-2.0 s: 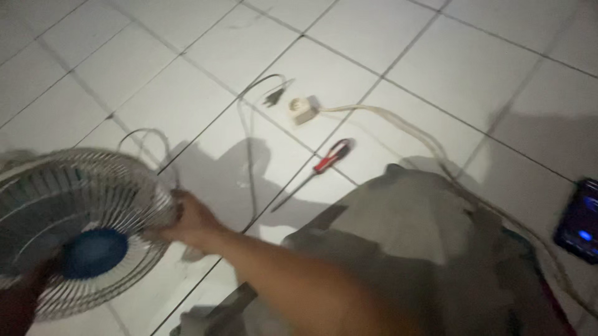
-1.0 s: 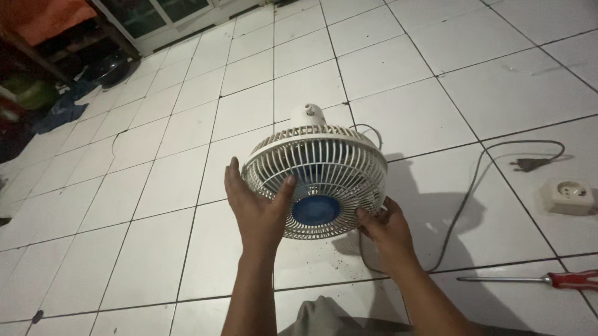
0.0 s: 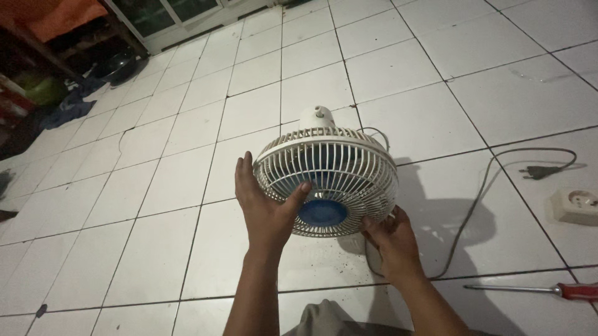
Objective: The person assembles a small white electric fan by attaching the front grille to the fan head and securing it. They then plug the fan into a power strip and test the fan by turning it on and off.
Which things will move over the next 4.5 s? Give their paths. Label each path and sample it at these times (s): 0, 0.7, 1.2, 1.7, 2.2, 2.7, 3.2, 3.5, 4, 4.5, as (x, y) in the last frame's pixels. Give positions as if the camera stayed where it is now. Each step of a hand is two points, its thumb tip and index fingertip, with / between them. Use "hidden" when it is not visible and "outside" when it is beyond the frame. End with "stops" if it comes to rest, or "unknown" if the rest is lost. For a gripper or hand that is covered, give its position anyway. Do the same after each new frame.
white front grille with blue center cap: (324, 191) (322, 189) (318, 190) (326, 222) (326, 231) (326, 230) (325, 228) (326, 228) (327, 227) (325, 222)
left hand: (310, 186)/(245, 156) (308, 188)/(248, 157) (294, 192)/(235, 170) (248, 212)/(252, 203) (254, 227)/(252, 215) (252, 226)/(252, 217) (251, 225)/(251, 216) (253, 225)/(252, 215) (253, 225)/(252, 216) (247, 217)/(247, 205)
right hand: (367, 216)/(378, 202) (357, 213)/(377, 184) (355, 208)/(374, 181) (349, 229)/(361, 200) (360, 234)/(375, 203) (356, 240)/(377, 201) (356, 233)/(370, 199) (353, 241)/(367, 203) (356, 239)/(375, 200) (357, 230)/(370, 200)

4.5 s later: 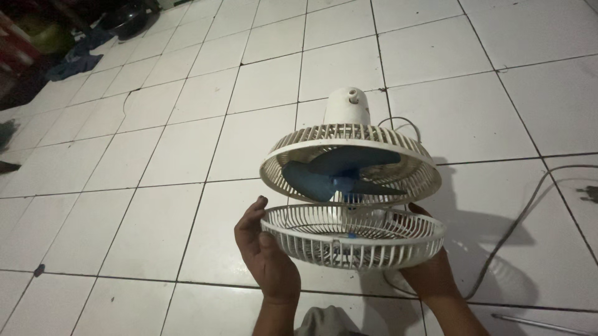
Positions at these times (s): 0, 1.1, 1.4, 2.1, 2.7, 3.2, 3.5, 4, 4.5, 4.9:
white front grille with blue center cap: (352, 238) (351, 258) (354, 259) (351, 254) (352, 253) (352, 212) (343, 197) stops
small white electric fan with blue blades: (349, 157) (349, 157) (349, 157) (349, 157) (349, 157) (349, 157) (349, 157) (338, 144) (342, 145) (345, 152)
left hand: (263, 231)/(262, 210) (284, 238)/(260, 214) (256, 253)/(259, 214) (267, 247)/(260, 210) (261, 253)/(264, 212) (268, 209)/(255, 184) (275, 203)/(251, 184) (276, 198)/(249, 181) (309, 214)/(246, 179) (319, 225)/(249, 176)
right hand: (384, 245)/(403, 210) (416, 243)/(409, 225) (416, 242)/(410, 223) (403, 256)/(409, 230) (395, 259)/(402, 236) (374, 240)/(386, 222) (366, 229)/(381, 215) (367, 226)/(391, 220) (368, 234)/(390, 207) (368, 237)/(403, 193)

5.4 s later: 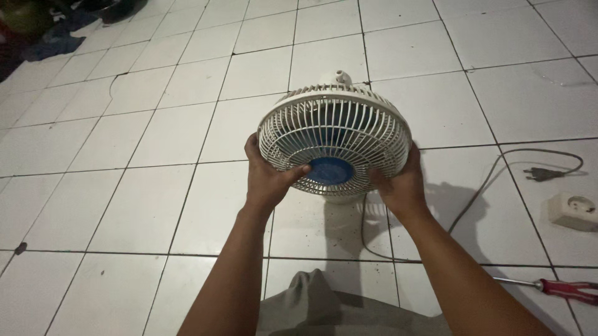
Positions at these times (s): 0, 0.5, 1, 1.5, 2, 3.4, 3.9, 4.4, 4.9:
white front grille with blue center cap: (333, 149) (331, 148) (332, 144) (331, 144) (330, 147) (320, 146) (323, 146) (319, 143) (316, 144)
small white electric fan with blue blades: (335, 101) (332, 96) (332, 94) (331, 93) (329, 95) (320, 96) (320, 96) (314, 93) (318, 94)
left hand: (309, 167)/(259, 133) (309, 164)/(266, 129) (273, 167)/(299, 153) (265, 175)/(295, 154) (266, 168)/(292, 145) (273, 162)/(289, 141) (253, 149)/(275, 135) (234, 152)/(267, 136) (273, 160)/(299, 145)
right hand: (364, 168)/(399, 133) (351, 168)/(401, 99) (351, 163)/(402, 101) (348, 168)/(395, 103) (347, 167)/(395, 107) (320, 158)/(336, 88) (322, 158)/(338, 90) stops

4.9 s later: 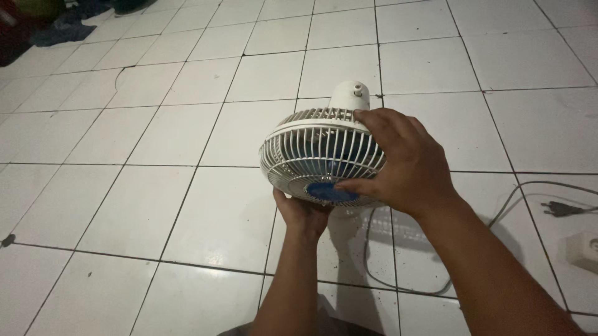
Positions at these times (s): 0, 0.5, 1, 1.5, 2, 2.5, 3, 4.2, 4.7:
left hand: (277, 180)/(305, 164) (271, 181)/(296, 156) (269, 179)/(287, 160) (255, 151)/(275, 138) (256, 152)/(273, 140) (268, 145)/(277, 134) (272, 140)/(276, 134) (310, 161)/(284, 112) (315, 141)/(291, 119)
right hand: (337, 192)/(358, 112) (334, 193)/(358, 116) (338, 190)/(357, 113) (336, 192)/(356, 114) (336, 192)/(351, 117) (336, 193)/(350, 119) (333, 190)/(349, 119) (331, 176)/(348, 118) (329, 182)/(337, 116)

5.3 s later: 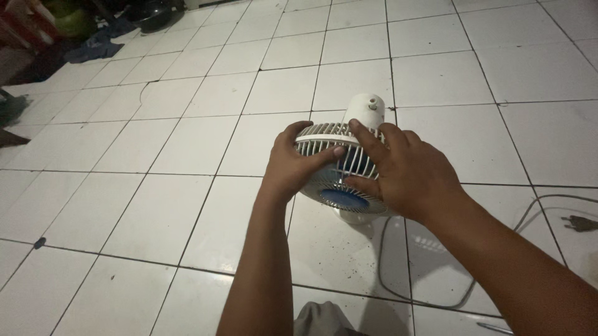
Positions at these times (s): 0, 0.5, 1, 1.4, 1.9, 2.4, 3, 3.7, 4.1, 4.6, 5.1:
white front grille with blue center cap: (344, 177) (346, 176) (353, 177) (363, 178) (366, 180) (360, 176) (363, 186) (371, 198) (373, 204) (378, 200) (375, 196)
small white electric fan with blue blades: (349, 133) (351, 132) (359, 134) (364, 136) (366, 138) (361, 133) (368, 135) (368, 139) (369, 140) (371, 136) (367, 133)
left hand: (341, 154)/(308, 126) (349, 177)/(307, 127) (349, 175)/(306, 128) (348, 174)/(307, 128) (349, 174)/(305, 126) (301, 144)/(285, 131) (317, 146)/(285, 140) (342, 158)/(293, 141) (351, 183)/(329, 129) (352, 175)/(342, 122) (351, 181)/(343, 117)
right hand: (346, 187)/(354, 125) (349, 180)/(364, 126) (356, 190)/(394, 124) (381, 205)/(420, 136) (388, 218)/(417, 157) (389, 216)/(416, 160) (384, 202)/(438, 145) (374, 194)/(403, 137) (385, 195)/(404, 138) (383, 191)/(406, 127) (370, 192)/(376, 123)

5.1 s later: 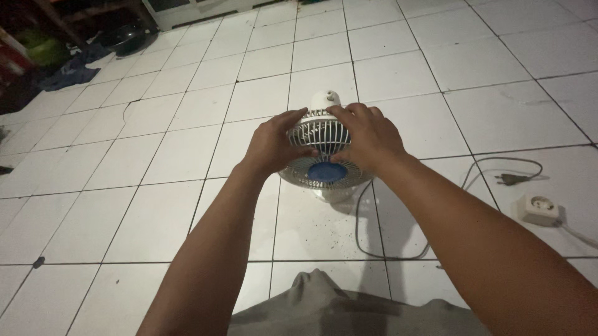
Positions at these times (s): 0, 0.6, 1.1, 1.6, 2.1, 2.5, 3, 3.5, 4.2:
white front grille with blue center cap: (326, 154) (331, 156) (342, 155) stops
gray fan power cord with plug: (462, 187) (462, 187) (462, 187) (462, 187) (446, 211) (443, 213) (440, 215) (391, 212) (423, 199)
left hand: (316, 159)/(305, 109) (300, 150)/(263, 128) (355, 197)/(325, 182) (367, 220)/(353, 192) (338, 168)/(318, 109) (387, 180)/(372, 143) (388, 240)/(389, 240) (292, 222)/(300, 215) (355, 240)/(365, 233)
right hand: (332, 166)/(331, 111) (381, 197)/(393, 166) (396, 247)/(394, 242) (429, 243)/(437, 224) (425, 250)/(434, 229) (415, 248)/(415, 240) (409, 234)/(407, 224) (438, 236)/(451, 224) (520, 215)/(519, 219)

